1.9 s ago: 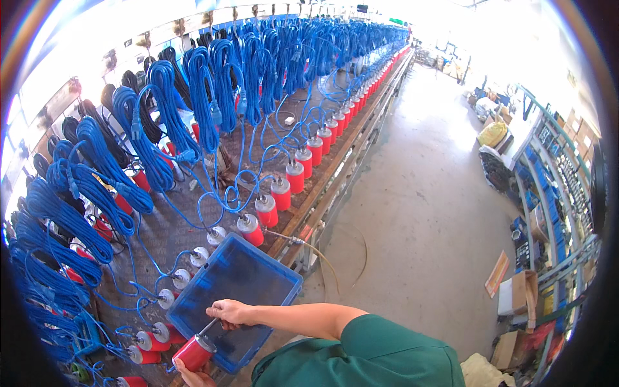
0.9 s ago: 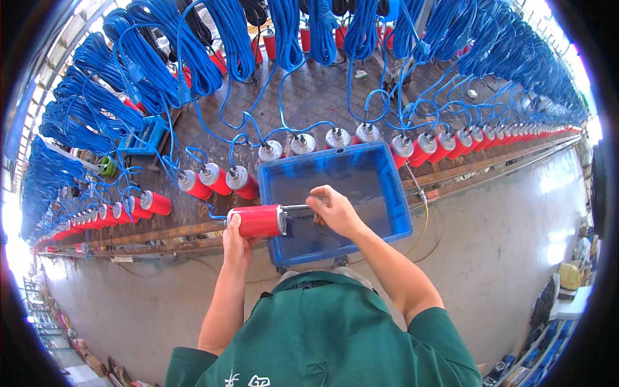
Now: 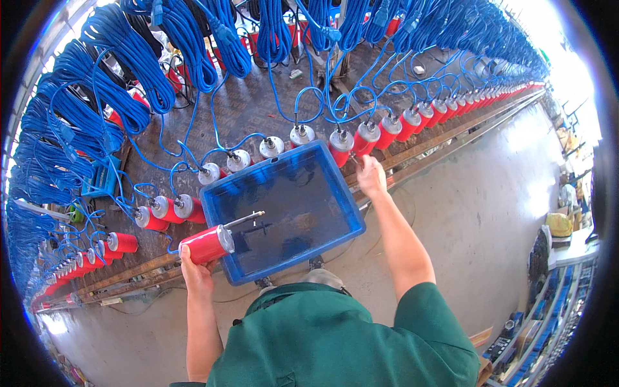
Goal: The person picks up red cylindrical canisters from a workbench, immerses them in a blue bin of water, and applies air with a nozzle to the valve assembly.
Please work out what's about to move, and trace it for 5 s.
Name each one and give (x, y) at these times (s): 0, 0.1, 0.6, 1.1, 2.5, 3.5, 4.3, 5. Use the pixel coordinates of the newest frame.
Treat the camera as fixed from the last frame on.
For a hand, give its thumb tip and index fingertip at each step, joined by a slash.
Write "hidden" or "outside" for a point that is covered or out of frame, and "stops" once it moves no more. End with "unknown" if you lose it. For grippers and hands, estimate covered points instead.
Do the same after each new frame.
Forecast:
red cylindrical canister: (207, 245) (207, 246) (207, 245) (211, 244) (234, 229) (260, 221) stops
metal T-handle valve tube: (244, 220) (242, 219) (242, 216) (242, 214) (269, 206) (302, 212) stops
metal air nozzle with hose: (356, 161) (356, 164) (373, 179) (289, 214) (397, 167) (381, 164) (379, 171) (379, 171)
left hand: (181, 243)/(195, 236) (180, 244)/(194, 237) (183, 245)/(195, 238) (186, 244)/(200, 237) (224, 227)/(219, 225) (256, 239)/(248, 231) (261, 255)/(258, 250) (261, 255)/(259, 251)
right hand: (354, 163)/(358, 160) (357, 167)/(361, 163) (365, 162)/(360, 160) (274, 194)/(274, 197) (386, 168)/(384, 169) (384, 177)/(383, 163) (354, 196)/(355, 182) unknown

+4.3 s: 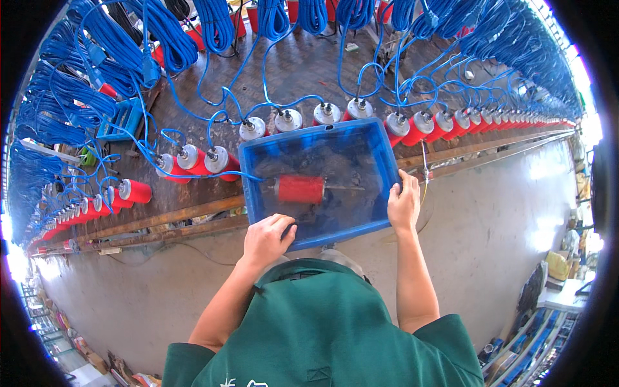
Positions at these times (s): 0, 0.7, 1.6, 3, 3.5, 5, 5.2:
red cylindrical canister: (300, 189) (300, 189) (300, 189) (300, 189) (305, 189) (251, 215) (251, 214)
metal T-handle valve tube: (343, 188) (343, 188) (343, 188) (343, 188) (341, 188) (288, 200) (295, 198)

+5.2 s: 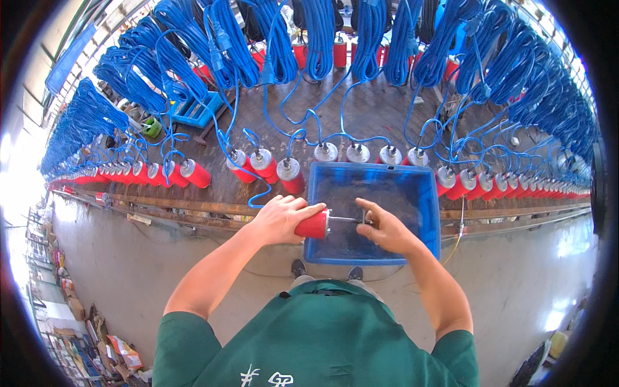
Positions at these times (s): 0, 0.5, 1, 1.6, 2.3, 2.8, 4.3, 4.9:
red cylindrical canister: (308, 223) (308, 222) (311, 222) (311, 222) (311, 223) (311, 224) (308, 223) (211, 189)
metal T-handle valve tube: (348, 220) (348, 218) (350, 219) (350, 219) (344, 220) (340, 220) (345, 219) (392, 219)
left hand: (301, 235)/(324, 202) (302, 235)/(324, 201) (302, 234)/(325, 200) (303, 235)/(325, 201) (304, 235)/(328, 202) (304, 236)/(328, 202) (290, 213)/(291, 207) (218, 184)/(204, 174)
right hand: (360, 226)/(356, 205) (362, 218)/(358, 219) (366, 222)/(364, 213) (367, 220)/(358, 211) (345, 222)/(348, 215) (341, 224)/(353, 221) (329, 233)/(335, 212) (370, 215)/(376, 210)

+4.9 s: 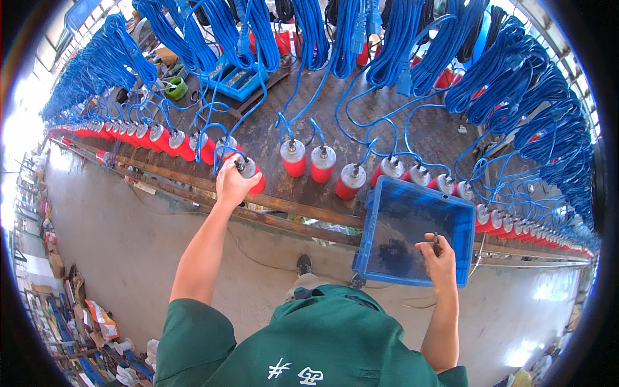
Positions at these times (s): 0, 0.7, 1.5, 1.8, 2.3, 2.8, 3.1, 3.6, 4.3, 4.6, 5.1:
red cylindrical canister: (250, 175) (259, 159) stops
red cylindrical canister: (293, 158) (293, 158) (295, 156) (291, 165) (328, 228) (357, 233) stops
metal T-handle valve tube: (436, 245) (437, 257) (434, 260) (438, 268) (425, 255) (413, 251) (407, 240) (404, 236) stops
left hand: (261, 172)/(244, 156) (271, 154)/(251, 139) (304, 161)/(281, 133) (301, 167)/(283, 149) (313, 216)/(301, 203) (337, 213)/(341, 214) stops
right hand: (424, 240)/(427, 235) (427, 251)/(428, 247) (432, 267)/(433, 257) (433, 271)/(435, 259) (430, 266)/(430, 256) (423, 256)/(421, 250) (414, 248)/(416, 238) (412, 243)/(412, 231) (417, 235)/(415, 233) (418, 233)/(414, 236) (425, 229)/(414, 246)

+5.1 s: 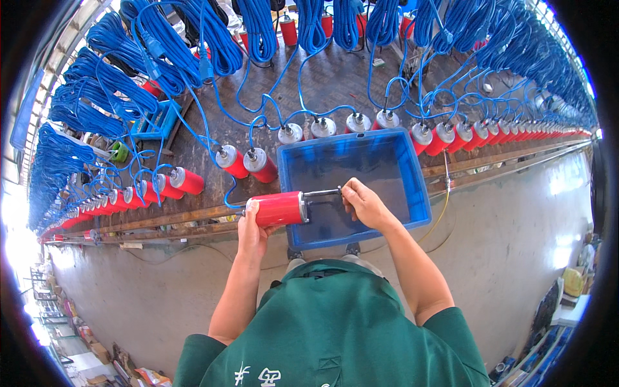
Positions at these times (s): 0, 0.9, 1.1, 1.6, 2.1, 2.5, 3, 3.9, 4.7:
right hand: (345, 178)/(347, 199) (336, 201)/(338, 185) (332, 190)/(338, 195) (336, 182)/(332, 180) (333, 183)/(329, 185) (333, 178)/(330, 183) (330, 184)/(331, 187) (381, 169)/(378, 157) (441, 173)/(444, 170)

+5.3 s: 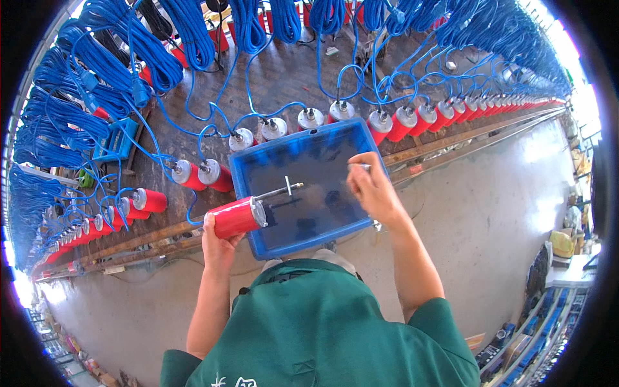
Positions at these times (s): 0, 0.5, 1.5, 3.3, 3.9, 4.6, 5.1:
red cylindrical canister: (237, 217) (237, 218) (257, 206) (291, 195) stops
metal T-handle valve tube: (280, 191) (277, 191) (298, 186) (330, 181) stops
metal air nozzle with hose: (366, 184) (318, 203) (429, 163) (408, 155) stops
left hand: (206, 211)/(222, 207) (209, 211)/(224, 206) (244, 202)/(232, 196) (290, 230)/(289, 222) stops
right hand: (353, 165)/(352, 161) (309, 172)/(303, 176) (419, 165)/(413, 174) (388, 178)/(387, 165) stops

